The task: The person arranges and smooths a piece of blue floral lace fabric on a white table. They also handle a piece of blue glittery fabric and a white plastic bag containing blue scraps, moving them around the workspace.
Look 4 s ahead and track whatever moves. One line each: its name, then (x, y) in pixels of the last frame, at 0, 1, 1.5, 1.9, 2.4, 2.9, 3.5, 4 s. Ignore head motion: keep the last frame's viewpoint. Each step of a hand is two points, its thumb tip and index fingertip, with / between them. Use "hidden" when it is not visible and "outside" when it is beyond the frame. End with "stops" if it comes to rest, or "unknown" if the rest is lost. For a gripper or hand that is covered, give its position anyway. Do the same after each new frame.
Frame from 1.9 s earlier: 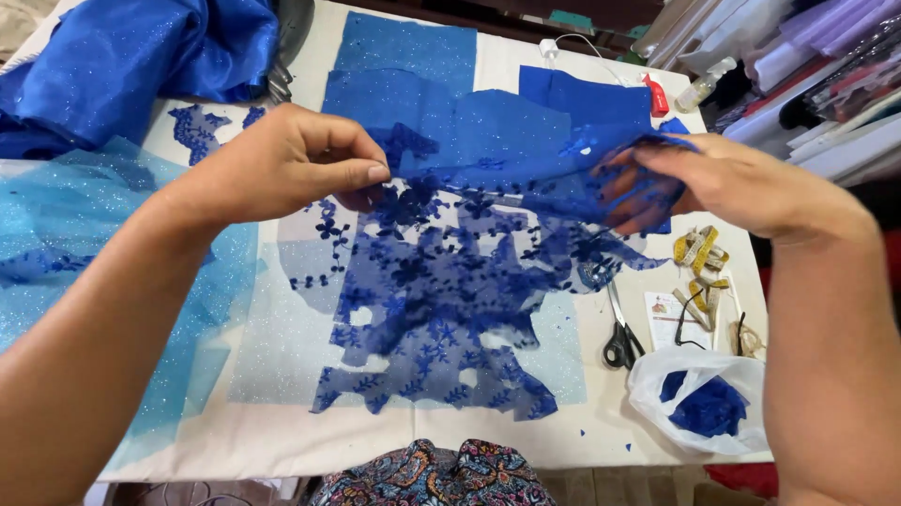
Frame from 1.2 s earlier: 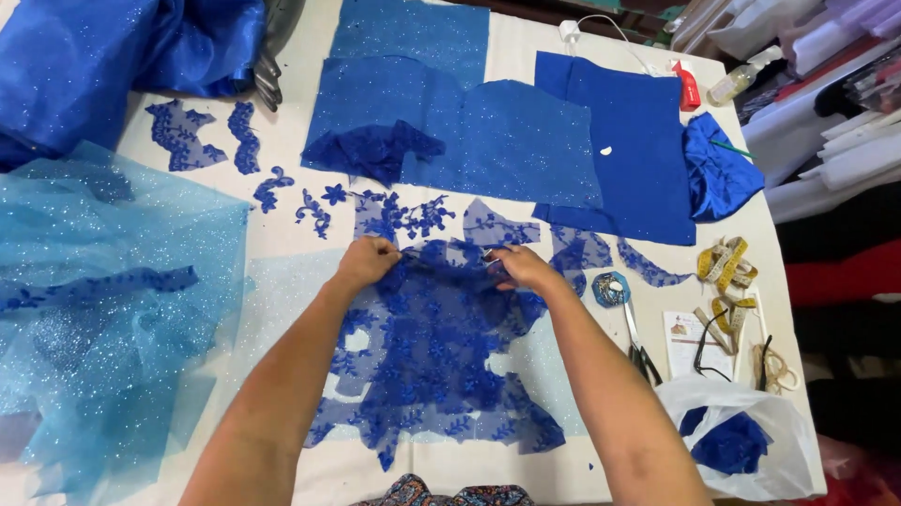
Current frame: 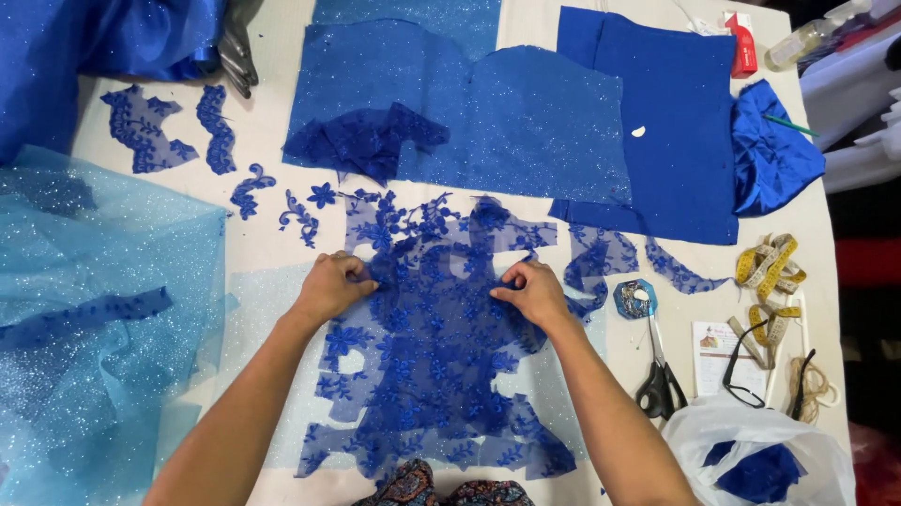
left hand: (374, 287)/(363, 284) (375, 281)/(368, 276) (367, 293)/(360, 290) (375, 295)/(359, 298) (372, 301)/(356, 302) (369, 300)/(366, 290) (351, 290)/(341, 290) (347, 295)/(335, 293)
right hand: (494, 295)/(506, 283) (503, 296)/(510, 296) (518, 287)/(520, 289) (518, 287)/(521, 288) (516, 289)/(521, 290) (516, 286)/(521, 287) (514, 285)/(521, 286) (518, 290)/(531, 287)

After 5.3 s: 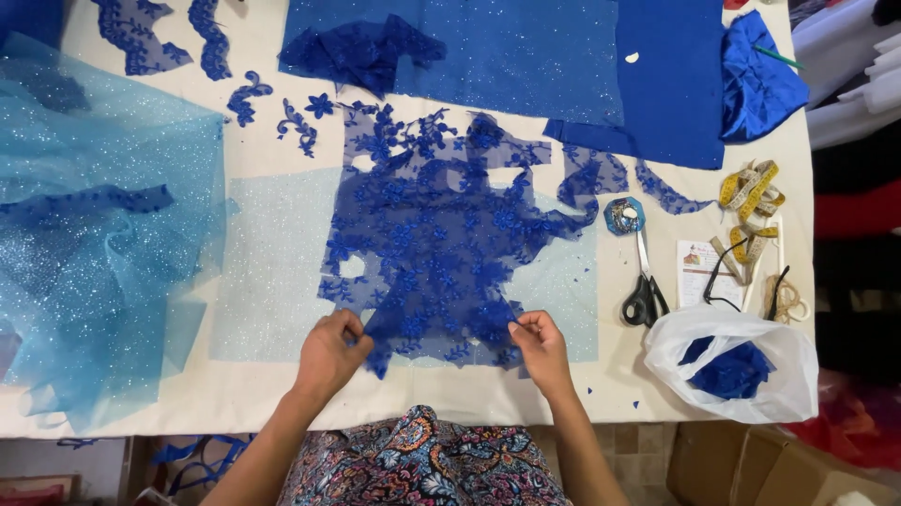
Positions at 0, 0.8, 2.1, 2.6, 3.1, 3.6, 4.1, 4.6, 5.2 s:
blue floral lace fabric: (434, 260) (434, 263) (429, 260) (429, 259) (429, 260) (428, 257) (428, 257) (428, 247) (433, 241)
left hand: (368, 343)/(363, 339) (346, 311)/(365, 306) (376, 313)/(361, 296) (348, 312)/(346, 315) (351, 302)/(352, 304) (358, 323)/(349, 321) (358, 327)/(349, 325) (352, 270)/(340, 292) (361, 259)/(343, 284)
right hand: (512, 326)/(517, 326) (525, 324)/(523, 321) (492, 343)/(495, 327) (488, 340)/(493, 331) (486, 344)/(494, 340) (485, 349)/(491, 347) (485, 352)/(491, 350) (506, 321)/(508, 322) (527, 313)/(527, 313)

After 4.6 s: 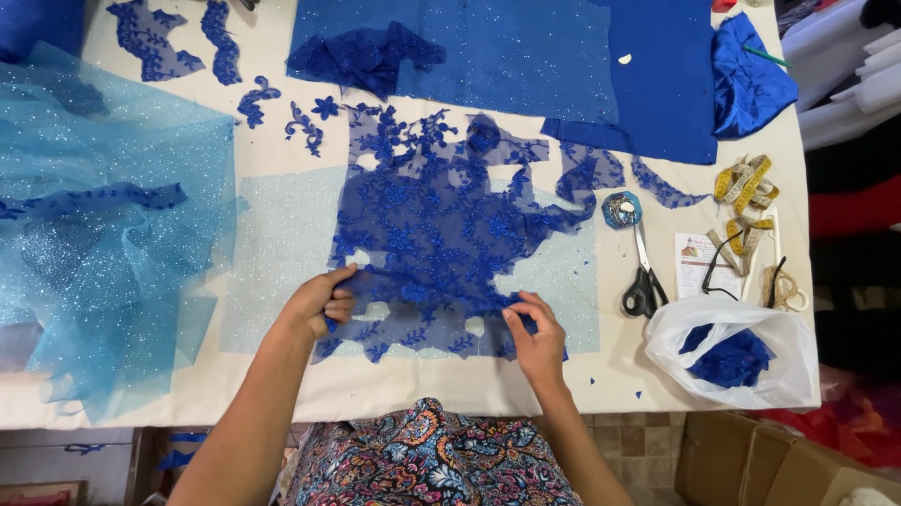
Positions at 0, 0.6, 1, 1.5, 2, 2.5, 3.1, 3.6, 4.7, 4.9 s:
blue floral lace fabric: (429, 239) (434, 230) (430, 255) stops
left hand: (356, 262)/(345, 283) (365, 247)/(348, 271) (353, 314)/(346, 320) (353, 320)/(342, 327) (350, 322)/(339, 325) (354, 329)/(341, 331) (357, 332)/(345, 334) (347, 333)/(336, 330) (314, 333)/(304, 351) (309, 335)/(303, 351)
right hand: (506, 311)/(509, 312) (526, 299)/(526, 300) (491, 344)/(495, 343) (485, 351)/(488, 347) (485, 346)/(491, 346) (489, 346)/(497, 347) stops

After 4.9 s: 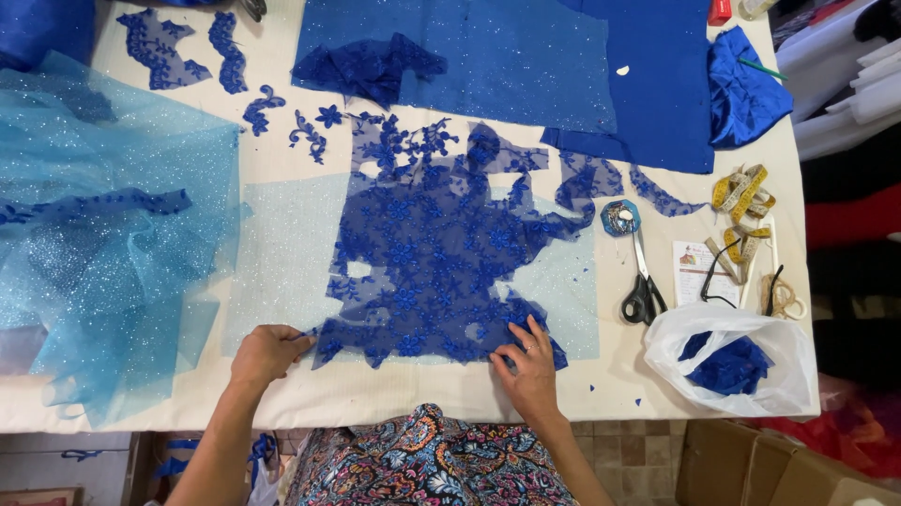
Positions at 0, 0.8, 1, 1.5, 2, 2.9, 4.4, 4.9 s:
left hand: (311, 338)/(305, 353) (319, 326)/(311, 347) (315, 329)/(301, 353) (297, 320)/(288, 336) (288, 315)/(282, 323) (281, 300)/(272, 300) (364, 207)/(357, 199) (370, 202)/(370, 196)
right hand: (493, 355)/(496, 354) (502, 353)/(506, 351) (501, 354)/(507, 353) (485, 359)/(488, 358) (473, 363)/(477, 362) (479, 368)/(485, 367) (484, 222)/(486, 214) (473, 235)/(477, 223)

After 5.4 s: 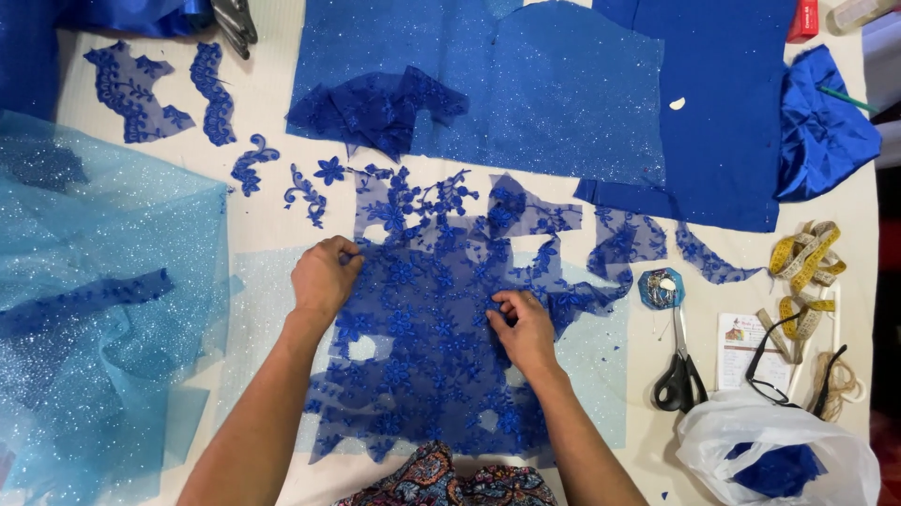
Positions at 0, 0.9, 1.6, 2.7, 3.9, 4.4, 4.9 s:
left hand: (358, 264)/(356, 258) (374, 279)/(370, 277) (372, 272)/(368, 273) (375, 283)/(373, 280) (391, 289)/(392, 286) (368, 267)/(364, 264) (390, 225)/(377, 206)

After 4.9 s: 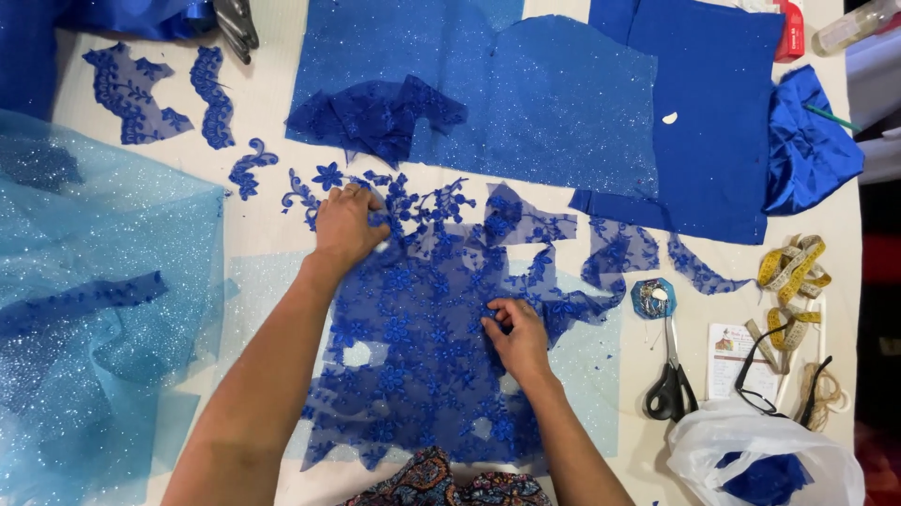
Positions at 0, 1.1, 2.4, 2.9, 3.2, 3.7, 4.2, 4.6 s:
blue floral lace fabric: (425, 350) (439, 345) (435, 346) (435, 347) (434, 347) (437, 346) (443, 345) (445, 343)
left hand: (388, 230)/(375, 212) (408, 305)/(396, 278) (402, 295)/(368, 250) (403, 295)/(371, 246) (404, 297)/(381, 256) (406, 300)/(383, 258) stops
right hand: (485, 323)/(491, 309) (494, 315)/(499, 304) (506, 274)/(511, 274) (503, 274)/(509, 273) (498, 273)/(506, 272) (507, 270)/(518, 266) (538, 276)/(543, 273) (508, 265)/(516, 259)

